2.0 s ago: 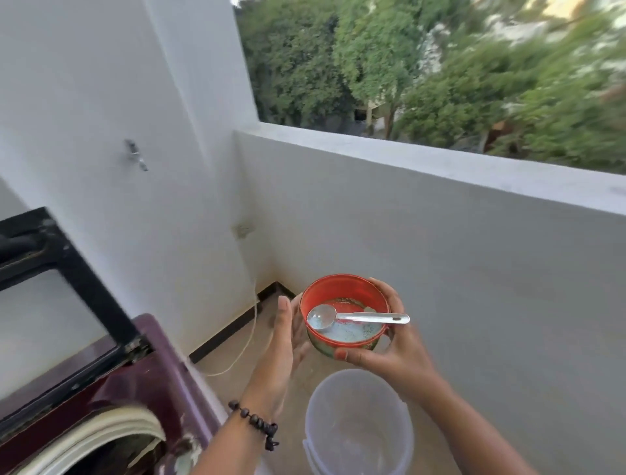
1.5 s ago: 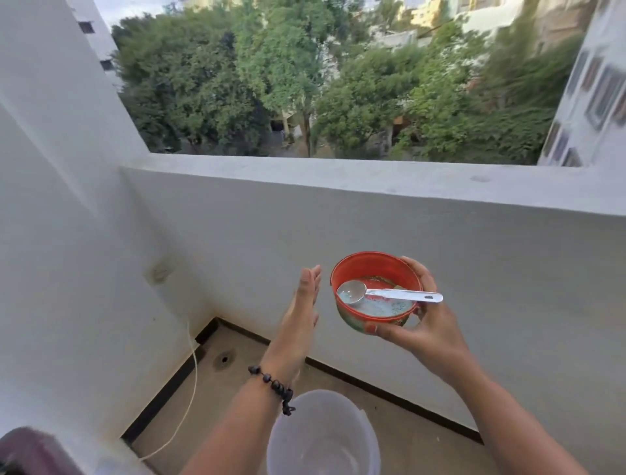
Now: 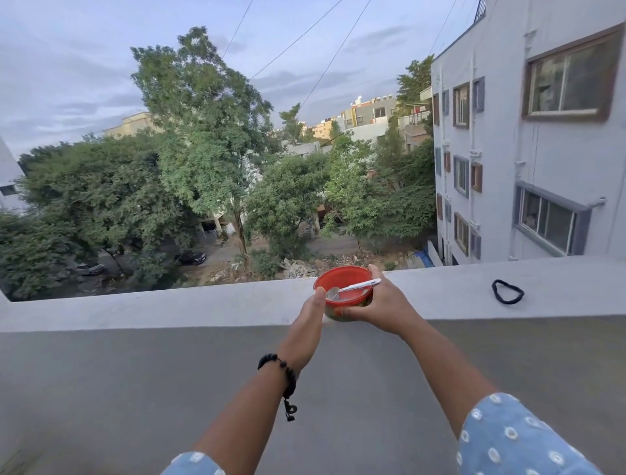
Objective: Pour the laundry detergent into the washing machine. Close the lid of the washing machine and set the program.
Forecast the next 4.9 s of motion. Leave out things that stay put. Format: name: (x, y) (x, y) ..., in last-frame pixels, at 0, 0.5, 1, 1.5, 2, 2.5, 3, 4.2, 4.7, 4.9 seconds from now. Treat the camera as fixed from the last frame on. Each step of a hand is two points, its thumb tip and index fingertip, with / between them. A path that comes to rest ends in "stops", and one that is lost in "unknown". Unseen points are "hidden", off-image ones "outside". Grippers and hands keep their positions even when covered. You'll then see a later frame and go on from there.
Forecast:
left hand: (321, 286)/(336, 289) (304, 303)/(282, 285) (284, 347)/(250, 303) (241, 423)/(212, 392) outside/(181, 474) outside outside unknown
right hand: (331, 314)/(359, 268) (360, 269)/(383, 250) (294, 315)/(311, 262) (257, 408)/(264, 351) outside/(254, 420) outside outside unknown

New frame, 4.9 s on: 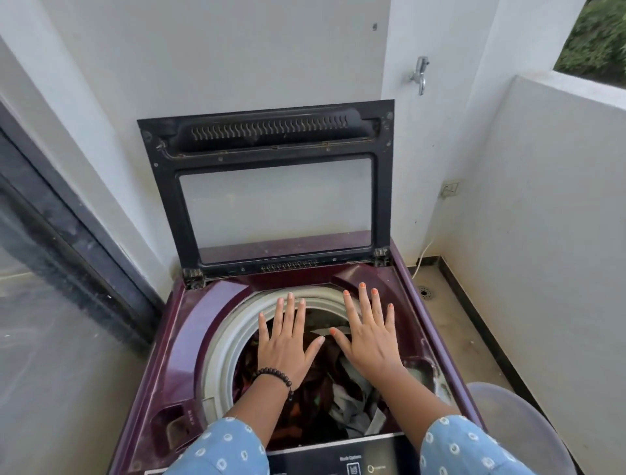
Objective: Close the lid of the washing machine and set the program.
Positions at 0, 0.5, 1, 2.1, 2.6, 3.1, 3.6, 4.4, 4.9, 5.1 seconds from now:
maroon washing machine lid with glass window: (276, 194) (276, 194) (276, 194) (291, 200) (290, 214) (296, 277) (300, 312) (303, 326) (302, 331) (299, 331)
left hand: (318, 333)/(296, 312) (266, 241)/(246, 210) (239, 155)/(229, 109) (248, 158)/(225, 122) (255, 195)/(226, 168) (253, 298)/(240, 281) (259, 392)/(251, 394) (260, 423)/(269, 422) stops
right hand: (331, 326)/(349, 292) (282, 246)/(293, 210) (261, 148)/(270, 107) (257, 158)/(279, 114) (254, 199)/(278, 163) (272, 310)/(294, 287) (262, 387)/(308, 396) (290, 416)/(305, 432) (291, 417)/(309, 430) (291, 413)/(314, 429)

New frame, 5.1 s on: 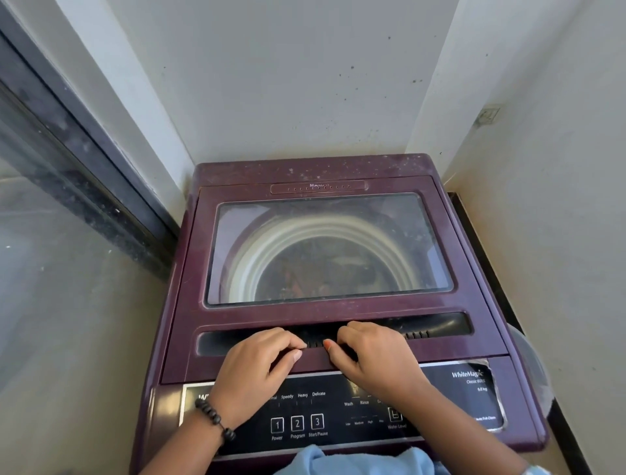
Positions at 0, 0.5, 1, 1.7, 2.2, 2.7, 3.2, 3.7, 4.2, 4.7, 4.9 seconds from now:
left hand: (299, 349)/(305, 349) (300, 345)/(307, 347) (260, 352)/(302, 366) (257, 370)/(293, 371) (257, 370)/(294, 385) (259, 368)/(296, 371) (261, 368)/(297, 369) (260, 370)/(296, 366) (262, 374)/(303, 366) (277, 372)/(315, 373) (277, 374)/(317, 373)
right hand: (329, 341)/(351, 356) (329, 340)/(353, 354) (335, 337)/(353, 354) (273, 438)/(279, 337) (270, 427)/(272, 341) (268, 419)/(269, 340) (264, 440)/(270, 338) (285, 440)/(271, 340) (293, 428)/(287, 330) (292, 421)/(298, 335) (292, 419)/(298, 335)

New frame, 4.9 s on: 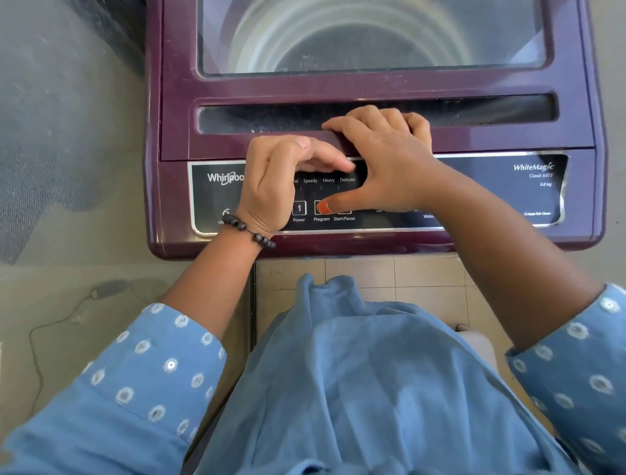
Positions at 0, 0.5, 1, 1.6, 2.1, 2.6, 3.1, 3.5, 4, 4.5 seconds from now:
left hand: (301, 141)/(349, 151) (305, 140)/(353, 152) (314, 142)/(362, 152) (323, 142)/(369, 154) (328, 154)/(373, 167) (326, 154)/(378, 163) (332, 154)/(381, 166) (341, 157)/(388, 167) (349, 158)/(397, 172) (345, 156)/(394, 174)
right hand: (316, 203)/(324, 119) (321, 201)/(329, 124) (339, 230)/(336, 119) (348, 226)/(340, 119) (397, 208)/(389, 124) (413, 210)/(415, 125) (356, 217)/(377, 125) (363, 215)/(381, 127) (384, 230)/(392, 127) (487, 200)/(473, 137)

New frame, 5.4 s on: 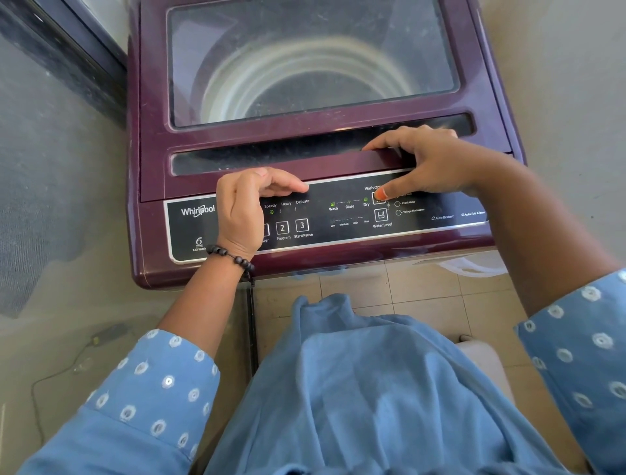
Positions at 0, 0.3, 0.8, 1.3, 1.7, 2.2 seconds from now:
right hand: (378, 189)/(365, 150) (376, 189)/(362, 149) (368, 191)/(360, 148) (327, 209)/(331, 152) (301, 220)/(301, 155) (299, 222)/(302, 158)

